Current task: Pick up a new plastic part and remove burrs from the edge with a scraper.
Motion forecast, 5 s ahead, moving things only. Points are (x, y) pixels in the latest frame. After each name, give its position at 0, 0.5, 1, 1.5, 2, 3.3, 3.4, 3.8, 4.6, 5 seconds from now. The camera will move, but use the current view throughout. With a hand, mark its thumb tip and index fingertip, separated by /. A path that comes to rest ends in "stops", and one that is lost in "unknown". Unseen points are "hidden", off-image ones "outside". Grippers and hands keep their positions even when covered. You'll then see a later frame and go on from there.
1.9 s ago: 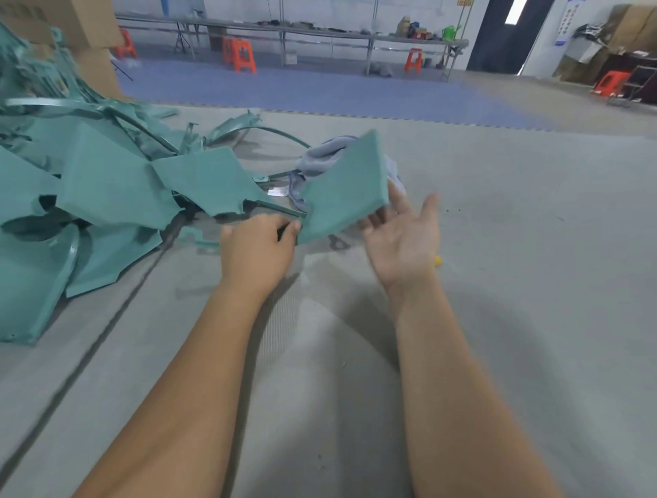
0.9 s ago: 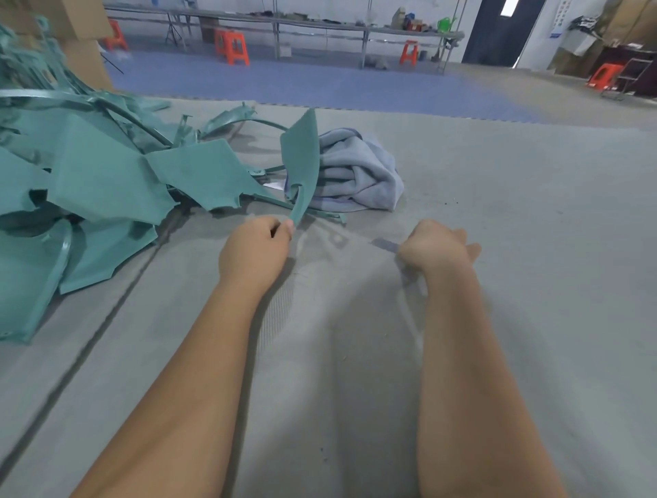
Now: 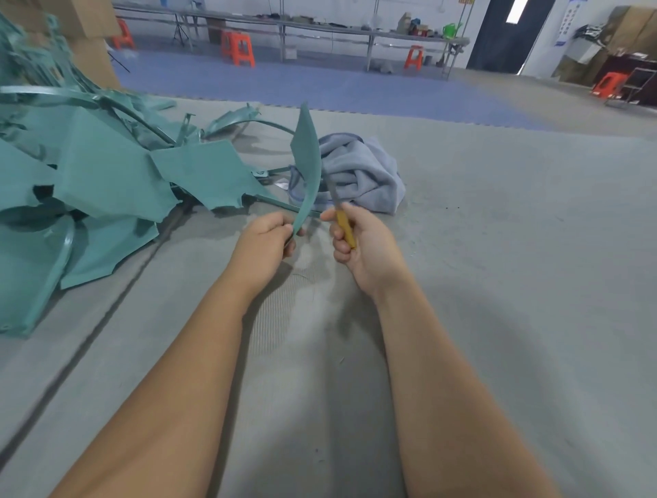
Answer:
teal plastic part: (307, 159) (298, 155) (312, 154) (317, 150) (326, 164) (323, 161) (325, 162) (329, 165) (298, 163) (337, 191)
yellow-handled scraper: (339, 211) (294, 244) (320, 224) (308, 236) (355, 208) (312, 233) (315, 233) (338, 220) (366, 207) (351, 212)
left hand: (284, 225)/(301, 235) (254, 194)/(296, 229) (260, 193)/(297, 237) (272, 198)/(300, 237) (298, 233)/(310, 238) (302, 222)/(303, 224) (305, 222)/(306, 222) (305, 219)/(304, 232) (266, 192)/(271, 198) (306, 235)/(312, 214)
right hand: (344, 206)/(322, 220) (300, 235)/(305, 250) (325, 215)/(328, 230) (314, 221)/(316, 235) (360, 196)/(350, 202) (316, 220)/(318, 240) (319, 218)/(323, 239) (344, 205)/(342, 221) (365, 202)/(358, 208) (349, 203)/(347, 212)

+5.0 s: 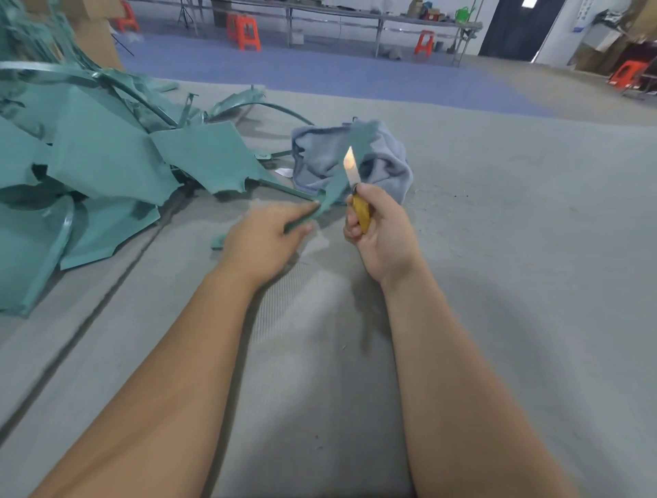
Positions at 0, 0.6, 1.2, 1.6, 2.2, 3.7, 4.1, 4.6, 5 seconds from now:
teal plastic part: (342, 175) (349, 157) (349, 160) (345, 155) (345, 159) (334, 179) (340, 174) (337, 177) (335, 184)
yellow-handled scraper: (356, 188) (316, 210) (317, 212) (353, 190) (328, 198) (367, 179) (363, 160) (358, 136) (359, 155)
left hand: (309, 220)/(315, 198) (307, 205)/(298, 219) (309, 205)/(290, 232) (305, 206)/(286, 224) (304, 203)/(312, 195) (303, 198)/(282, 229) (306, 200)/(285, 229) stops
right hand: (354, 187)/(351, 196) (319, 203)/(329, 228) (322, 203)/(329, 222) (358, 180)/(355, 208) (331, 192)/(334, 212) (370, 169)/(366, 190) (386, 152)/(364, 164) (365, 140)/(354, 139) (361, 155)/(351, 157)

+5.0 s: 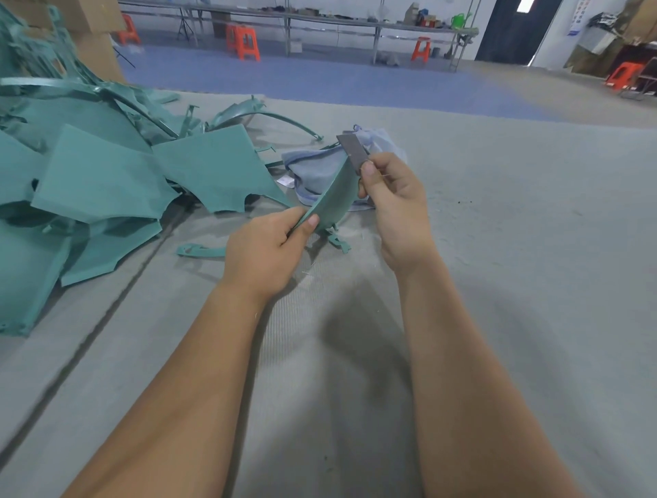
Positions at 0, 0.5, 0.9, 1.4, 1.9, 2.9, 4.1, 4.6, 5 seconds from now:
teal plastic part: (338, 195) (337, 196) (343, 172) (333, 197) (333, 201) (334, 189) (331, 195) (335, 187) (327, 182)
yellow-handled scraper: (362, 165) (359, 160) (325, 199) (349, 173) (349, 183) (365, 158) (347, 187) (367, 182) (354, 179)
left hand: (311, 215)/(289, 243) (308, 213)/(287, 242) (307, 209)/(292, 238) (308, 212)/(288, 241) (309, 212)/(287, 244) (300, 212)/(308, 201) (303, 211)/(304, 227) (299, 209)/(306, 212) (293, 204)/(298, 220)
right hand: (364, 166)/(354, 168) (363, 162)/(355, 164) (327, 198)/(325, 205) (352, 175)/(346, 183) (352, 185)/(346, 196) (372, 167)/(358, 173) (352, 193)/(343, 203) (370, 187)/(361, 194) (346, 177)/(335, 193)

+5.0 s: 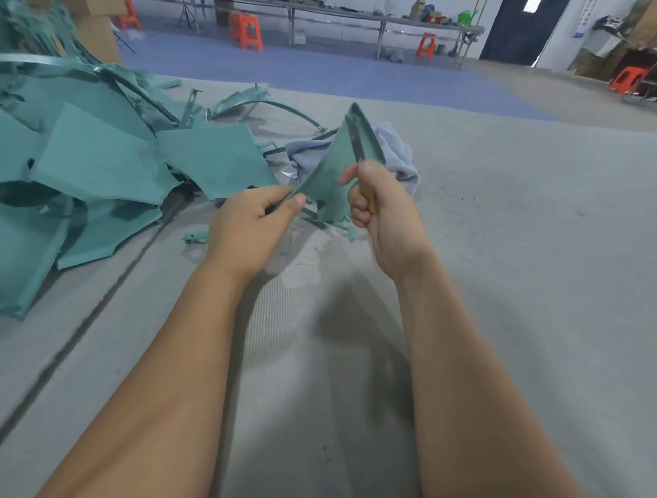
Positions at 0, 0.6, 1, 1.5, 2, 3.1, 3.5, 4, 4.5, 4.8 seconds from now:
teal plastic part: (335, 173) (363, 166) (358, 190) (352, 195) (360, 179) (413, 118) (322, 178) (316, 175) (337, 170) (331, 160)
yellow-handled scraper: (362, 169) (338, 194) (393, 172) (354, 179) (445, 175) (396, 187) (339, 225) (363, 207) (333, 207) (335, 206)
left hand: (299, 193)/(304, 210) (310, 198)/(303, 222) (310, 201)/(302, 223) (316, 196)/(298, 221) (300, 182)/(296, 197) (298, 186)/(317, 184) (275, 168)/(286, 180) (306, 200)/(301, 187) (318, 196)/(319, 181) (311, 198)/(316, 173)
right hand: (354, 167)/(342, 184) (341, 183)/(342, 204) (398, 167)/(396, 184) (362, 178)/(364, 184) (418, 175)/(422, 185) (399, 177)/(396, 178) (355, 226)/(341, 218) (340, 200)/(348, 204) (337, 199)/(340, 217) (338, 199)/(334, 213)

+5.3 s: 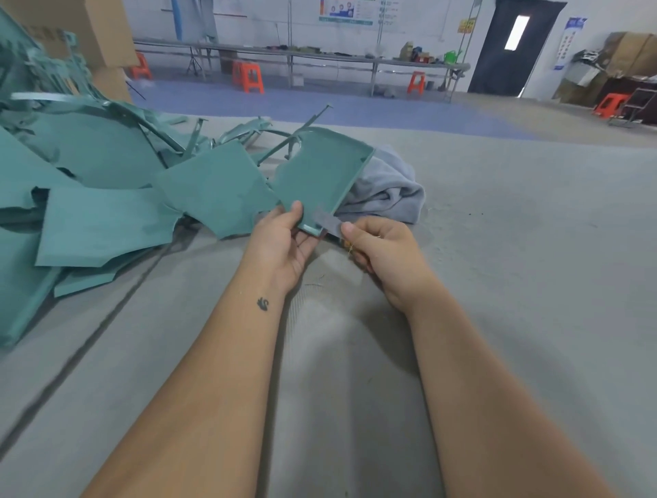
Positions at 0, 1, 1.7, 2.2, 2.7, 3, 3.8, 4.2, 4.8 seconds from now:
teal plastic part: (320, 175) (330, 178) (316, 179) (326, 189) (311, 190) (320, 193) stops
yellow-handled scraper: (341, 232) (331, 238) (338, 241) (383, 209) (395, 190) (397, 202) (397, 201) (385, 199) (384, 201)
left hand: (301, 205)/(307, 197) (308, 221)/(304, 207) (297, 210)/(305, 203) (301, 216)/(308, 207) (287, 217)/(292, 201) (291, 218)/(296, 203) (296, 221)/(297, 210) (300, 221)/(296, 217) (298, 221)/(296, 217)
right hand: (342, 224)/(350, 245) (334, 233)/(342, 253) (338, 231)/(352, 253) (384, 205)/(384, 220) (400, 197)/(387, 196) (392, 204)/(392, 199) (393, 206)/(395, 196) (382, 203)/(383, 194) (381, 205)/(382, 199)

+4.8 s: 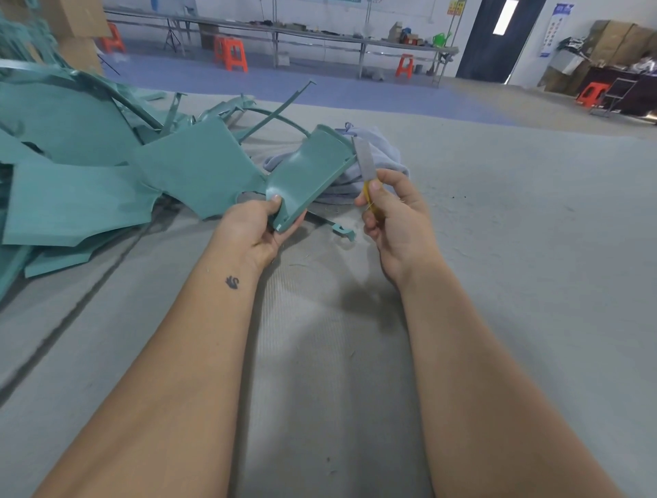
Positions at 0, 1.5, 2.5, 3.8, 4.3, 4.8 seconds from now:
yellow-handled scraper: (370, 181) (345, 202) (364, 194) (364, 192) (361, 192) (370, 186)
left hand: (283, 200)/(281, 197) (280, 198)/(278, 186) (278, 196)/(282, 179) (281, 199)/(281, 194) (278, 198)/(281, 194) (276, 190)/(280, 173)
right hand: (367, 185)/(368, 178) (347, 205)/(343, 202) (364, 194)/(364, 189) (364, 194)/(362, 188) (360, 197)/(358, 191) (370, 188)/(369, 187)

